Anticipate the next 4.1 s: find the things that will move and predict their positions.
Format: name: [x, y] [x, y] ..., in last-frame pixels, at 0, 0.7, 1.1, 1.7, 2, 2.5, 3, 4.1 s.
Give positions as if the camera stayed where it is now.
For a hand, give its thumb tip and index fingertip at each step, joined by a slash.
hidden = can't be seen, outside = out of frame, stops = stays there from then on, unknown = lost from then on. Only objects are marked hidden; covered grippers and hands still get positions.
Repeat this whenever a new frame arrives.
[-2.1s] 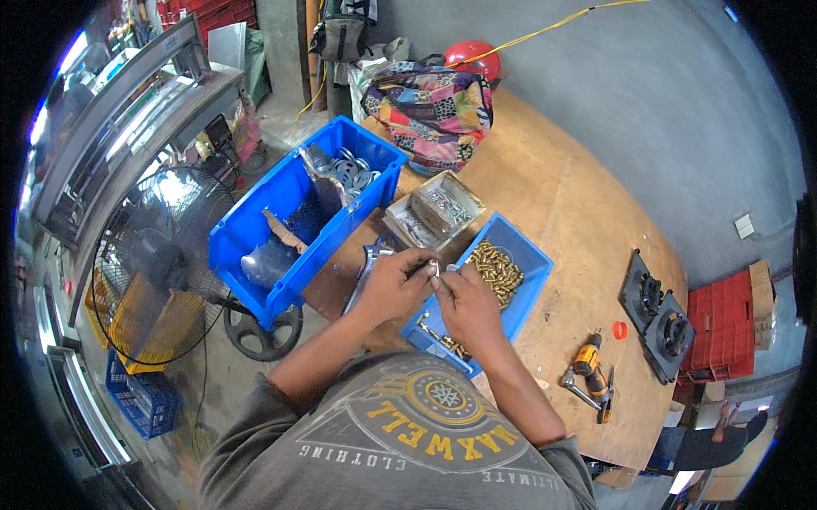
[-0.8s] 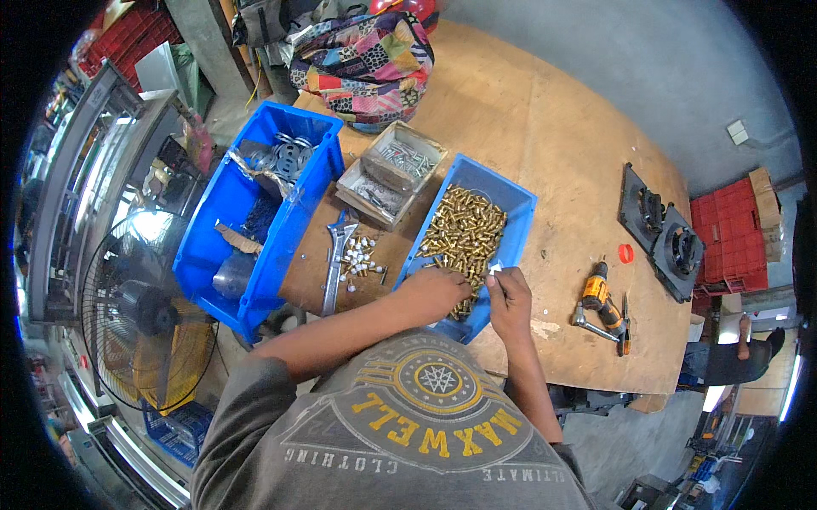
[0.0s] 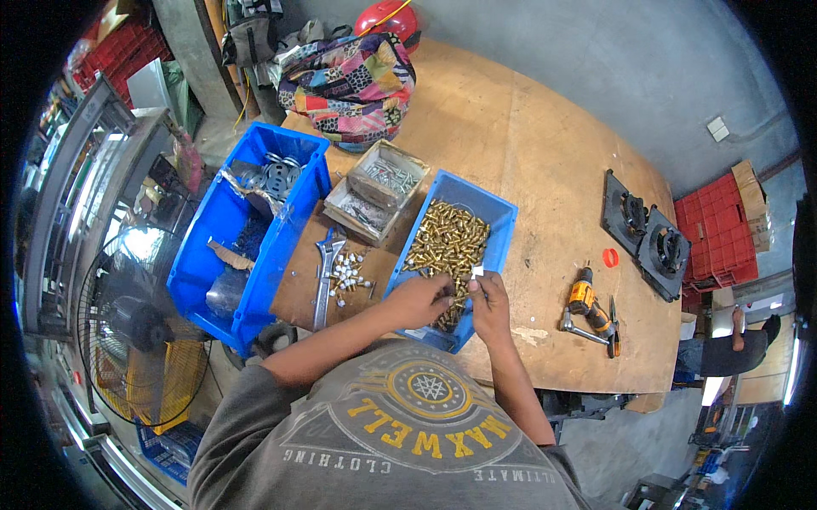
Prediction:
white thread seal tape roll: [477, 273] [446, 283] [452, 282] [451, 282] [454, 279] [474, 274] [467, 278] [471, 267]
small brass fitting: hidden [432, 290] [433, 298] [436, 315] [436, 330] [438, 336] [440, 321] [441, 327]
left hand: [444, 303]/[445, 293] [444, 303]/[438, 284] [442, 300]/[442, 296] [438, 328]/[446, 295] [434, 337]/[441, 298] [433, 342]/[429, 314] [439, 321]/[445, 298] [440, 327]/[445, 327]
right hand: [468, 283]/[465, 278] [455, 303]/[436, 294] [441, 320]/[437, 298] [435, 334]/[433, 300] [446, 335]/[443, 309] [459, 322]/[464, 311] [468, 327]/[468, 310] [459, 321]/[448, 291]

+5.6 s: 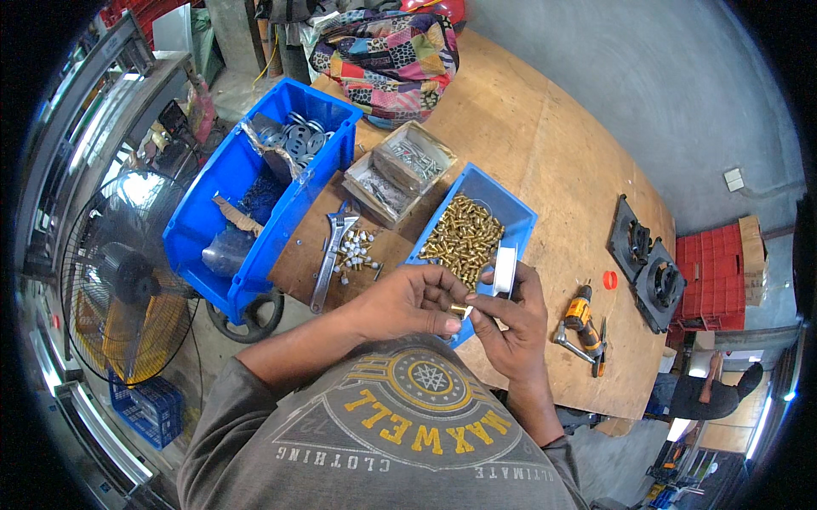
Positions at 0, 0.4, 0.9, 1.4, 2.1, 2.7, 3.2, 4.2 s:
white thread seal tape roll: [504, 270] [509, 271] [507, 271] [489, 267] [456, 300] [477, 309] [479, 275] [464, 316]
small brass fitting: [460, 310] [461, 310] [464, 310] [457, 320] [459, 277] [457, 285] [461, 321] [452, 279]
left hand: [457, 329]/[465, 301] [454, 331]/[463, 301] [462, 320]/[462, 303] [461, 332]/[452, 318] [453, 283]/[445, 270] [448, 293]/[448, 281] [451, 330]/[448, 320] [445, 287]/[440, 276]
right hand: [469, 315]/[469, 297] [471, 314]/[474, 297] [471, 311]/[473, 296] [471, 313]/[471, 292] [450, 319]/[471, 262] [480, 335]/[494, 273] [503, 293]/[500, 225] [462, 355]/[478, 261]

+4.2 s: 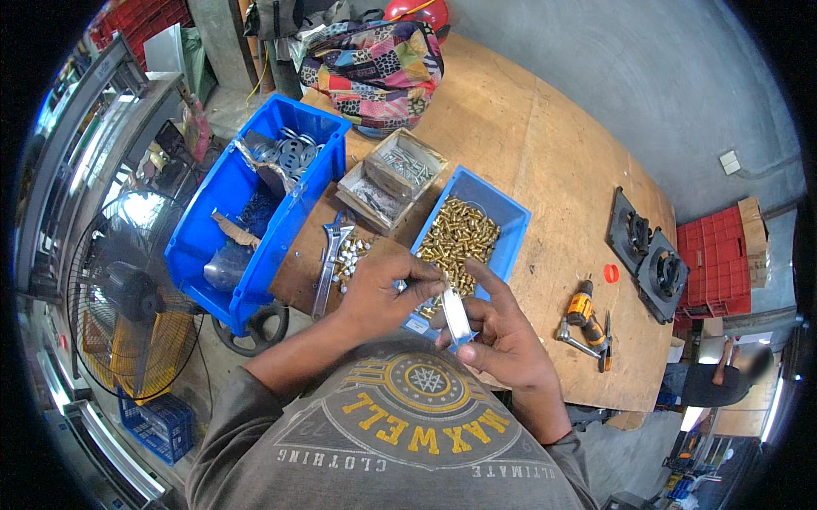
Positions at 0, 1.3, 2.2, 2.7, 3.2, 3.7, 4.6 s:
white thread seal tape roll: [456, 316] [456, 318] [457, 277] [442, 283] [439, 298] [467, 294] [447, 303]
small brass fitting: [444, 280] [440, 281] [450, 321] [429, 295] [430, 272] [447, 309] [440, 280]
left hand: [438, 289]/[432, 278] [431, 294]/[429, 283] [440, 330]/[433, 320] [418, 301]/[416, 290] [424, 281]/[420, 274] [433, 311]/[437, 304] [433, 292]/[427, 281]
right hand: [454, 354]/[468, 261] [447, 351]/[476, 264] [493, 259]/[464, 224] [435, 308]/[446, 253] [433, 310]/[435, 279] [467, 304]/[472, 252] [441, 290]/[432, 270]

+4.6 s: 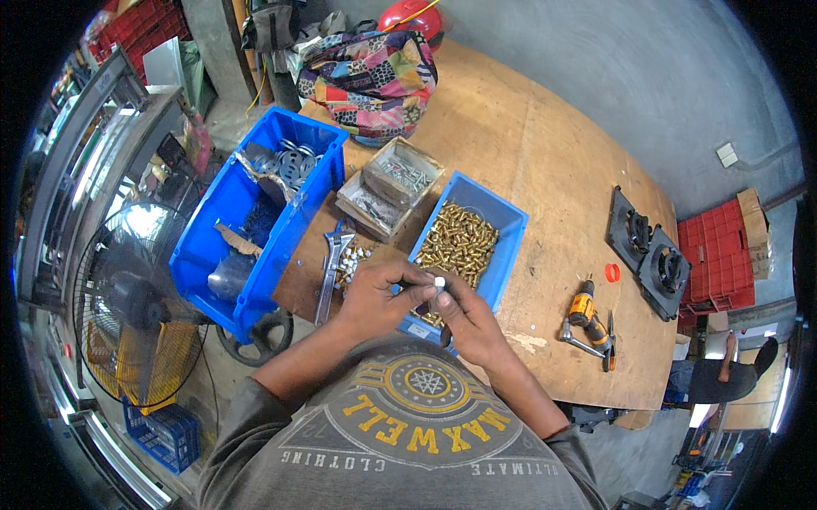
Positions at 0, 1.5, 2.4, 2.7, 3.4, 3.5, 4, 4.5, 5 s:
white thread seal tape roll: [446, 306] [428, 295] [499, 325] [509, 318] [501, 313] [498, 314] [487, 303] [492, 304] [493, 306]
small brass fitting: [438, 283] [415, 293] hidden hidden hidden hidden hidden hidden hidden
left hand: [431, 295]/[425, 284] [421, 301]/[416, 289] [407, 292]/[405, 279] [411, 293]/[408, 291] [401, 310]/[394, 302] [409, 312]/[399, 302] [479, 343]/[468, 330] [484, 339]/[481, 308] [489, 336]/[488, 314]
right hand: [439, 293]/[431, 274] [428, 298]/[424, 294] [500, 326]/[493, 327] [511, 323]/[503, 323] [501, 318]/[496, 316] [499, 319]/[493, 316] [490, 312]/[480, 312] [489, 327]/[476, 322] [493, 335]/[477, 322]

